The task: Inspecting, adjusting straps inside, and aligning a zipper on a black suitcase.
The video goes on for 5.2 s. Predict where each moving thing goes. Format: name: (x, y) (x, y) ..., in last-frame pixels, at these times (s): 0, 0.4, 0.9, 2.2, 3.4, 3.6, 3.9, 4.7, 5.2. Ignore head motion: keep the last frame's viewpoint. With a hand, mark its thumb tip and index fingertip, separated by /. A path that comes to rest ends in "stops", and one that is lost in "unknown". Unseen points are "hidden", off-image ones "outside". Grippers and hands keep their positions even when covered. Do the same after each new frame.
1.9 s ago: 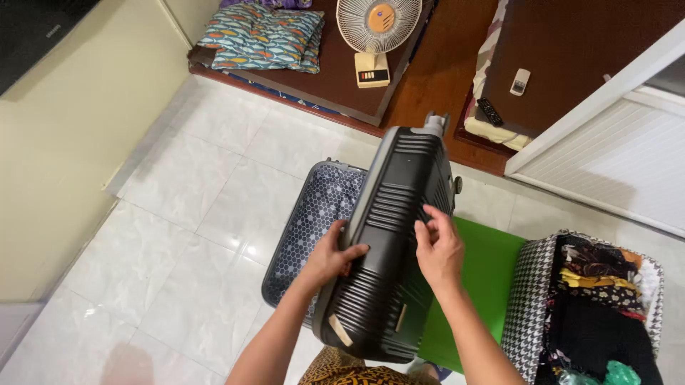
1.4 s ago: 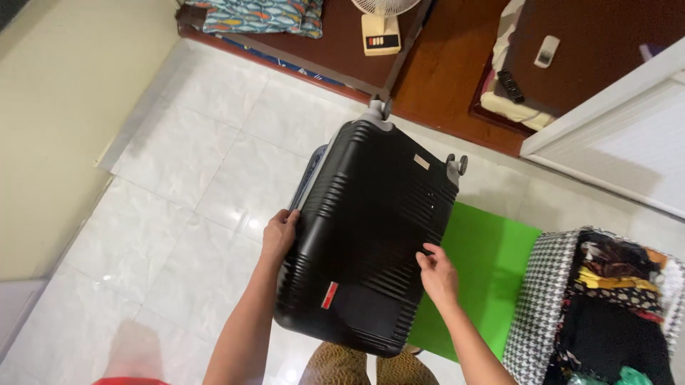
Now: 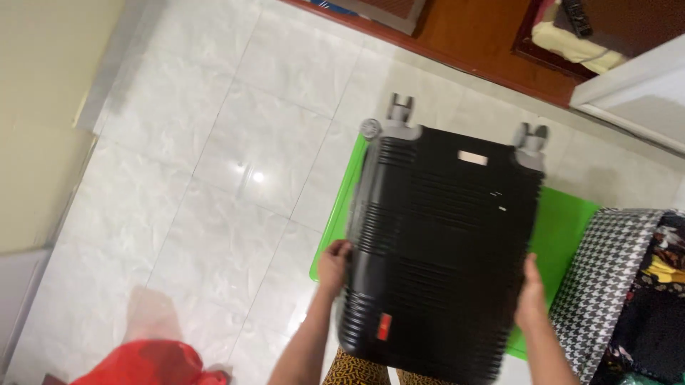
black hard-shell suitcase: (441, 252) (452, 262) (465, 261) (465, 251) (455, 252) (449, 242) (431, 247) (465, 253) (461, 247)
left hand: (348, 245)/(348, 244) (363, 269)/(360, 266) (367, 284)/(366, 283) (381, 321)/(371, 311) (462, 373)/(473, 314) (482, 371)/(483, 308) (500, 381)/(518, 308) (500, 373)/(516, 296) (499, 374)/(513, 296)
right hand: (532, 255)/(519, 257) (539, 254)/(535, 258) (512, 282)/(550, 242) (497, 325)/(511, 287) (522, 313)/(516, 302) (515, 289)/(507, 277) (489, 294)/(484, 286) (546, 314)/(540, 304) (520, 366)/(517, 340)

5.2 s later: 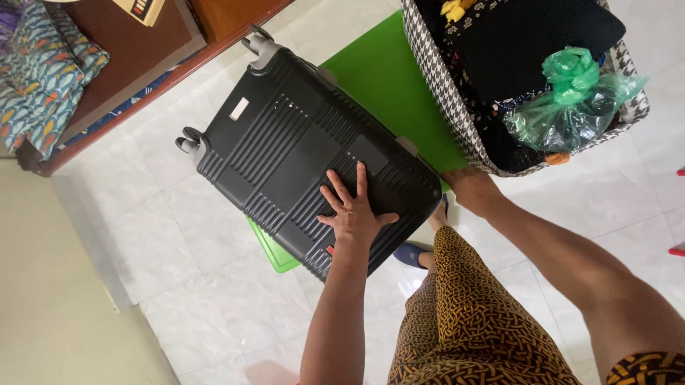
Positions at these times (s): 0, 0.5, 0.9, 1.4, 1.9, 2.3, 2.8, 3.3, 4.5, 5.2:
black hard-shell suitcase: (319, 163) (317, 156) (316, 158) (317, 149) (317, 155) (324, 158) (332, 163) (344, 169) (368, 132) (355, 129)
left hand: (400, 220)/(359, 164) (396, 219)/(360, 162) (394, 224)/(361, 167) (393, 221)/(359, 165) (390, 222)/(357, 168) (310, 251)/(316, 248) (321, 257)/(317, 251) (393, 215)/(368, 194) (356, 255)/(350, 264) (361, 251)/(352, 262)
right hand: (459, 187)/(444, 171) (460, 190)/(446, 179) (460, 201)/(448, 185) (405, 228)/(404, 230) (417, 245)/(415, 245) (450, 220)/(447, 208) (437, 174)/(442, 150) (476, 138)/(459, 132) (464, 83)/(483, 36) (305, 120)/(300, 107)

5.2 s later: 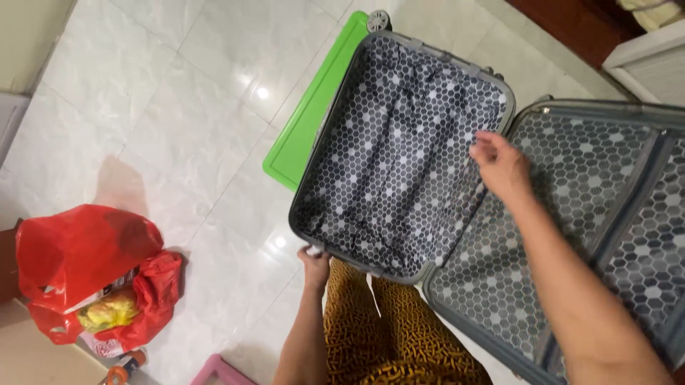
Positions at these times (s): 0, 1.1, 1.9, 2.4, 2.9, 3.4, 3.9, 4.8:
black hard-shell suitcase: (471, 198) (484, 185) (492, 182) (490, 182) (489, 178) (490, 179) (489, 182) (487, 186)
left hand: (329, 251)/(308, 246) (391, 203)/(389, 192) (392, 190)/(398, 183) (397, 175)/(394, 179) (393, 183)/(391, 172) (397, 180)/(398, 174) (397, 181)/(402, 169) (408, 168)/(409, 167)
right hand: (471, 152)/(477, 136) (480, 10)/outside (421, 131)/(424, 124) (419, 139)/(411, 116) (425, 148)/(419, 112) (474, 138)/(481, 135) (421, 166)/(421, 157) (422, 160)/(418, 146)

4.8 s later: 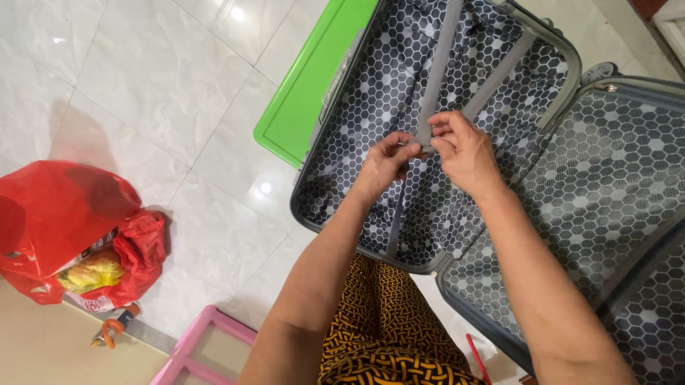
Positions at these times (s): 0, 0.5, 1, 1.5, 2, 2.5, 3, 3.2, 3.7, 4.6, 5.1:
black hard-shell suitcase: (508, 176) (513, 184) (510, 187) (509, 184) (509, 180) (510, 179) (508, 177) (509, 175) (499, 181) (506, 195) (498, 204)
left hand: (417, 146)/(418, 145) (412, 152)/(417, 162) (398, 179)/(392, 165) (398, 180)/(401, 170) (399, 162)/(399, 162) (403, 162)/(405, 159) (408, 157)/(408, 152) (409, 159)/(409, 154) (404, 151)/(403, 153) (607, 238)/(604, 210) (680, 287)/(639, 252)
right hand: (435, 139)/(433, 122) (436, 156)/(430, 145) (429, 155)/(426, 149) (422, 152)/(417, 151) (418, 153)/(416, 153) (428, 149)/(424, 148) (427, 152)/(426, 153) (429, 153)/(426, 155) (435, 156)/(429, 150) (682, 245)/outside outside

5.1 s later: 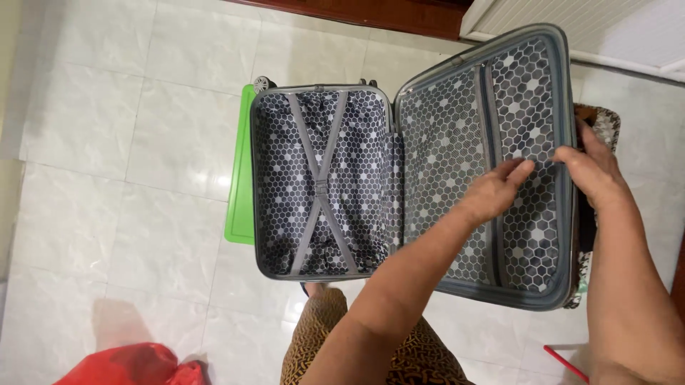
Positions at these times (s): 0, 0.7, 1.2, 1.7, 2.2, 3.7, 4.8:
black hard-shell suitcase: (407, 180) (360, 160) (356, 153) (349, 143) (365, 121) (387, 128) (370, 130)
left hand: (533, 161)/(518, 156) (288, 162)/(278, 162) (288, 161)/(283, 164) (263, 165)/(280, 164) (273, 135)/(291, 140) (404, 179)/(384, 119) (396, 183)/(379, 125)
right hand: (558, 154)/(573, 118) (312, 162)/(317, 130) (320, 177)/(324, 146) (447, 171)/(452, 169) (461, 167)/(449, 175) (439, 221)/(439, 218) (353, 243)/(355, 236)

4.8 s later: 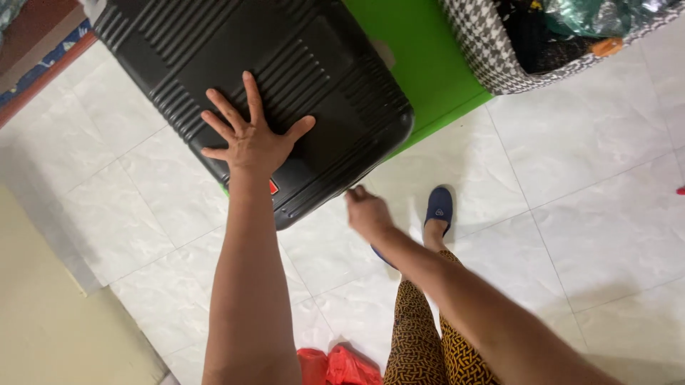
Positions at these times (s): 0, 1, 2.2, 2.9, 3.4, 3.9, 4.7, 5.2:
black hard-shell suitcase: (257, 86) (266, 82) (251, 83) (258, 93) (265, 91) (270, 81) (288, 92) (255, 81)
left hand: (314, 123)/(245, 75) (310, 125)/(243, 80) (304, 149)/(252, 97) (169, 20)/(148, 6) (164, 69)/(131, 58) (162, 75)/(141, 86) (175, 78)/(200, 88) (109, 24)/(82, 26)
right hand: (353, 204)/(351, 196) (339, 211)/(337, 205) (222, 71)/(207, 28) (229, 53)/outside (282, 27)/outside outside (302, 3)/outside outside

